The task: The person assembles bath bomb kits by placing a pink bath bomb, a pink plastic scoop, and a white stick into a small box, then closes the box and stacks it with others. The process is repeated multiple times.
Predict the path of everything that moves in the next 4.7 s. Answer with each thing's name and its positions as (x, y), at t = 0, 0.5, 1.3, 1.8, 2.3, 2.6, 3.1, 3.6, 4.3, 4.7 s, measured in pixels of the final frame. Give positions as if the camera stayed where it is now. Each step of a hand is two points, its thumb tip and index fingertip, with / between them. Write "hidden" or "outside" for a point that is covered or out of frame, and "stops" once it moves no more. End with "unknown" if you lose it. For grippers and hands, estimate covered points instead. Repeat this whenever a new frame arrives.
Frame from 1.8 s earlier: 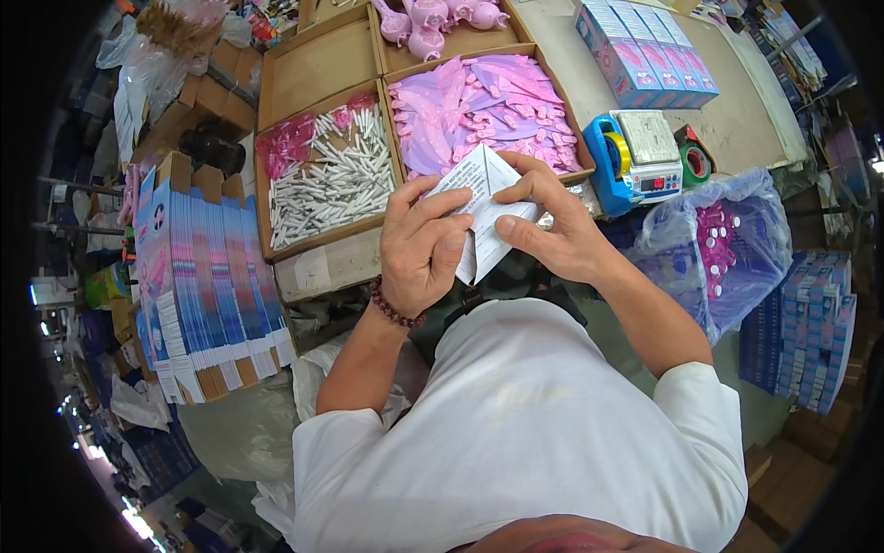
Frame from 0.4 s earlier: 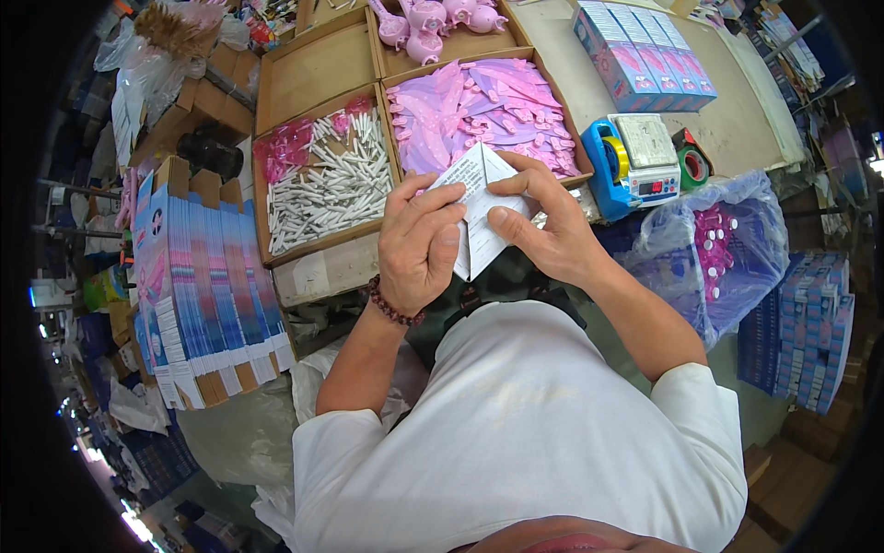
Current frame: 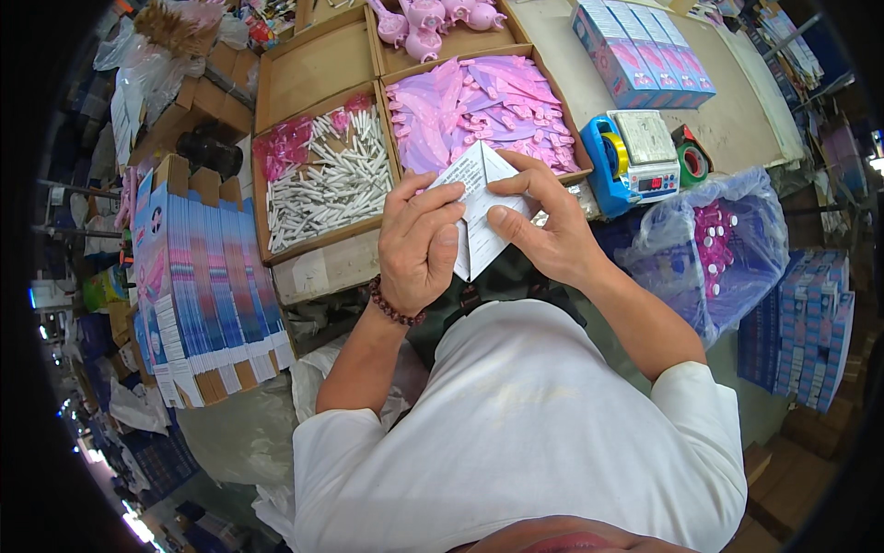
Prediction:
blue and pink toy box: (481, 210) (479, 208) (530, 227) (536, 229) (537, 230) (532, 225) (520, 219) (544, 216) (655, 57) (686, 97)
left hand: (457, 223)/(459, 210) (448, 224)/(457, 207) (530, 292)/(520, 229) (525, 298)/(527, 221) (528, 293)/(529, 205) (518, 295)/(513, 179) (511, 293)/(489, 163) (512, 289)/(477, 197) (653, 109)/(611, 37) (679, 128)/(654, 54)
right hand: (493, 217)/(494, 191) (492, 220)/(494, 189) (544, 214)/(548, 200) (561, 230)/(550, 208) (541, 210)/(539, 192) (541, 200)/(519, 166) (524, 198)/(506, 140) (605, 163)/(570, 145) (674, 220)/(687, 204) (669, 230)/(678, 216)

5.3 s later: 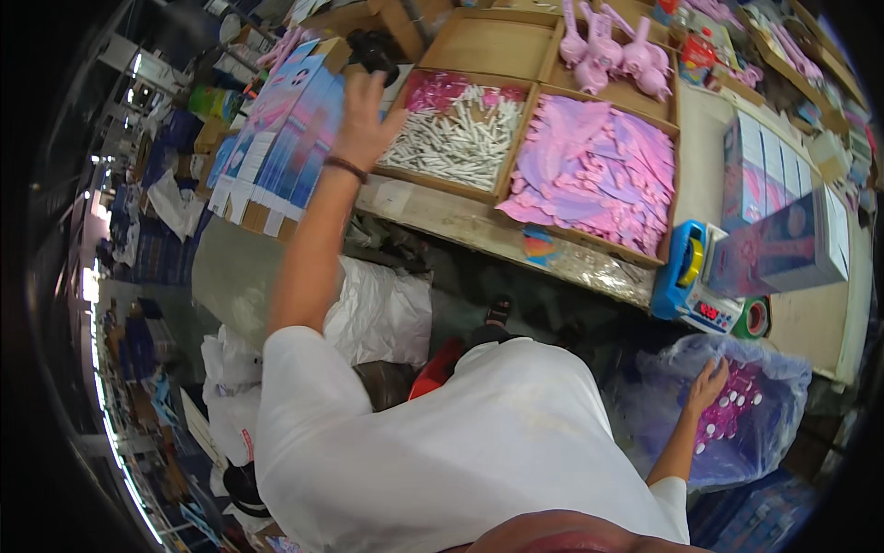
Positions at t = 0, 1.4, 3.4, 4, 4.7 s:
blue and pink toy box: hidden (362, 31) (474, 252) (462, 266) (540, 316)
left hand: (403, 115)/(378, 73) (263, 75)/(267, 57) (512, 210)/(529, 161) (510, 218)/(526, 174) (520, 332)/(538, 287)
right hand: (712, 361)/(723, 358) (561, 295)/(566, 284) (538, 224)/(546, 206) (504, 258)/(520, 222) (681, 290)/(675, 292)

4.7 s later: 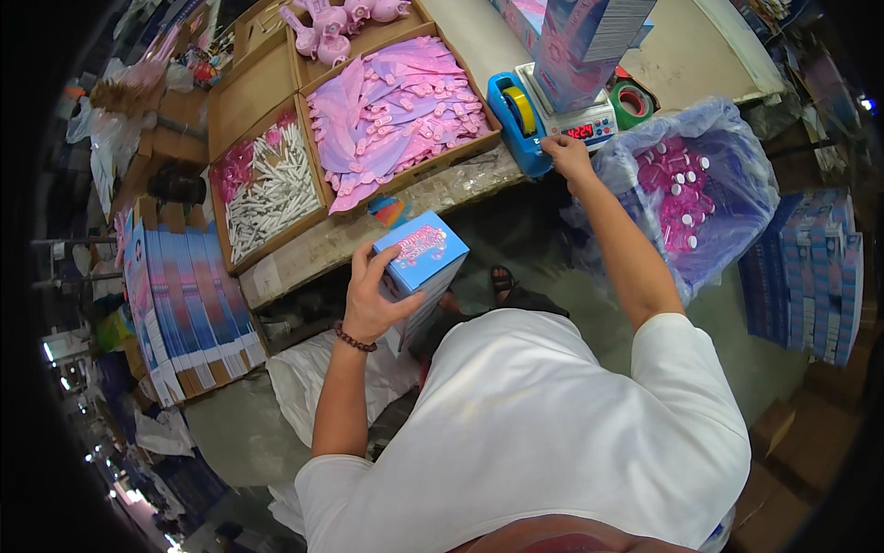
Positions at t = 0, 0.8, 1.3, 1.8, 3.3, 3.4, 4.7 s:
blue and pink toy box: (420, 270) (383, 247) (313, 235) (234, 223) (325, 217) (325, 226) (401, 292)
pink plastic wand: hidden hidden hidden hidden (335, 4) (332, 16) (399, 278)
left hand: (418, 296)/(395, 249) (396, 276)/(369, 249) (328, 265)/(296, 242) (174, 275)/(169, 248) (315, 275)/(282, 244) (315, 281)/(283, 249) (384, 290)/(352, 261)
right hand: (541, 140)/(540, 147) (456, 185)/(455, 198) (335, 227)/(359, 247) (304, 237)/(288, 168) outside outside (382, 69)/(386, 61)

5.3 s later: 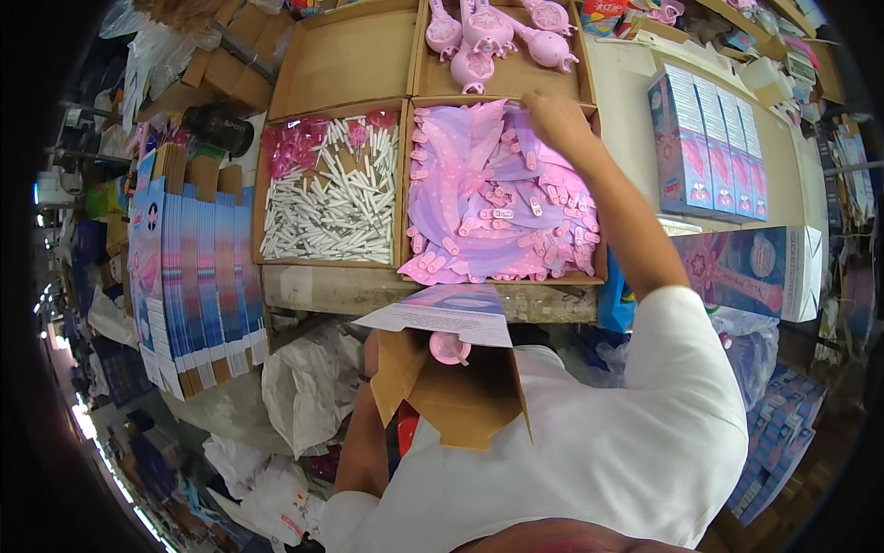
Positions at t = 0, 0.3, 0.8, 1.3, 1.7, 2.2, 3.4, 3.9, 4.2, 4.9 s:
blue and pink toy box: (446, 362) (439, 360) (519, 347) (545, 364) (537, 369) (515, 342) (443, 409) (460, 376) (470, 404) (437, 322)
pink plastic wand: (449, 347) (444, 340) (502, 331) (558, 363) (546, 366) (499, 315) (432, 407) (447, 367) (426, 347) (390, 311)
bunch of pink plastic wings: hidden (573, 152) (560, 138) (591, 205) (559, 218) (551, 231) (677, 301) hidden hidden hidden
small pink plastic packet: hidden hidden hidden (380, 120) (380, 120) (325, 134) hidden hidden hidden hidden
left hand: (421, 352)/(405, 322) (420, 347)/(409, 322) (365, 251)/(362, 235) (362, 183)/(361, 171) (364, 142)/(364, 122) (326, 142)/(326, 121) (418, 421)/(360, 333) (460, 410)/(429, 358) (472, 432)/(454, 400) (371, 369)/(330, 299)
right hand: (531, 112)/(528, 109) (519, 164)/(534, 156) (546, 161)/(551, 150) (603, 249)/(618, 230) (578, 261)/(596, 241) (587, 262)/(591, 244) (756, 382)/(784, 349) (477, 412)/(480, 385) (480, 434)/(475, 390) (693, 356)/(701, 348)

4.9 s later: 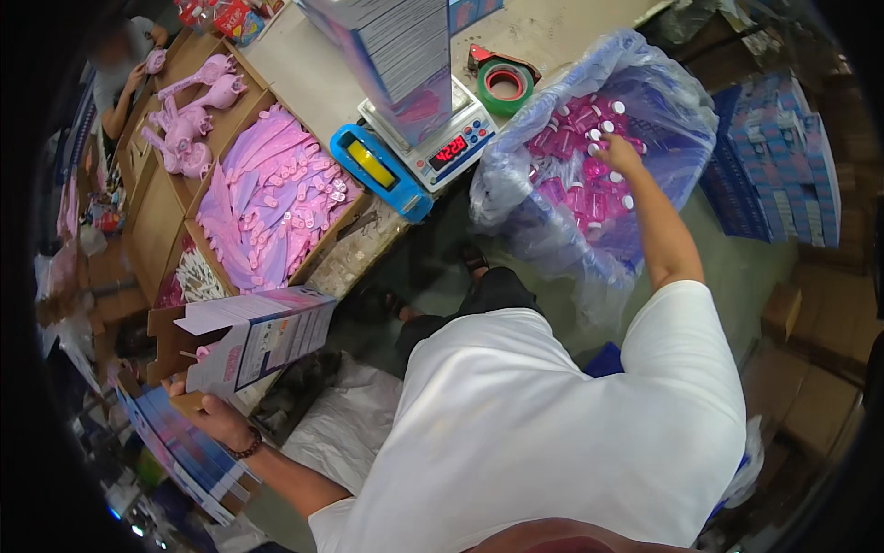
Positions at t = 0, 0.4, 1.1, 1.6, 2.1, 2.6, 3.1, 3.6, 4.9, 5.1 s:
blue and pink toy box: (394, 58) (394, 58) (394, 58) (394, 58) (394, 58) (394, 58) (394, 58) (394, 58) (584, 3) (650, 18)
blue and pink toy box: (246, 339) (249, 345) (224, 365) (207, 384) (246, 395) (227, 377) (233, 363) (251, 365) (337, 47) (330, 56)
pink plastic wand: (204, 354) (215, 364) (221, 380) (207, 394) (234, 402) hidden hidden hidden hidden hidden
pink bottle with white cap: hidden (604, 141) (377, 218) (218, 387) (234, 385) hidden hidden hidden hidden hidden
left hand: (203, 396)/(179, 372) (224, 409)/(191, 394) (257, 403)/(210, 388) (247, 399)/(210, 395) (278, 433)/(223, 431) (237, 390)/(205, 379) (237, 391)/(231, 377) (284, 395)/(219, 357) (384, 106)/(362, 77) (394, 134)/(356, 94)
right hand: (597, 152)/(602, 138) (600, 158)/(597, 145) (400, 306)/(397, 101) (223, 399)/(187, 345) (281, 381)/(258, 343) (246, 408)/(243, 353) (248, 364)/(249, 350) (252, 360)/(234, 325) (561, 49)/(614, 22) (613, 71)/(663, 57)

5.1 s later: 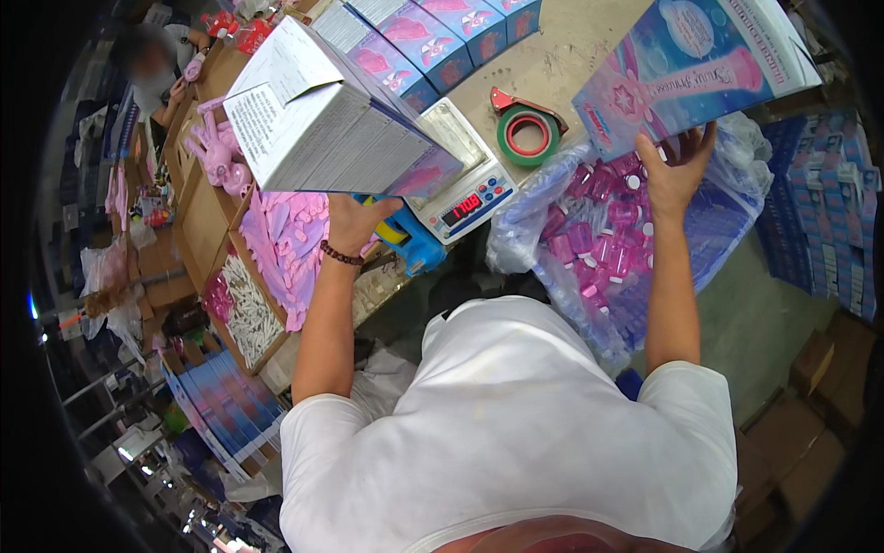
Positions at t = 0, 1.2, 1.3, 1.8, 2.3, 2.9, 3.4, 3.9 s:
blue and pink toy box: (691, 72) (685, 76) (683, 73) (678, 63) outside outside outside outside
blue and pink toy box: (331, 122) (296, 101) (281, 100) (340, 88) (337, 82) stops
left hand: (398, 201)/(361, 158) (335, 132)/(296, 112) (301, 116)/(285, 102) (339, 91)/(337, 93) (338, 99)/(331, 102) stops
right hand: (638, 138)/(705, 116) (650, 141)/(716, 130) (649, 141)/(715, 130) (662, 131)/(723, 120) outside outside outside outside

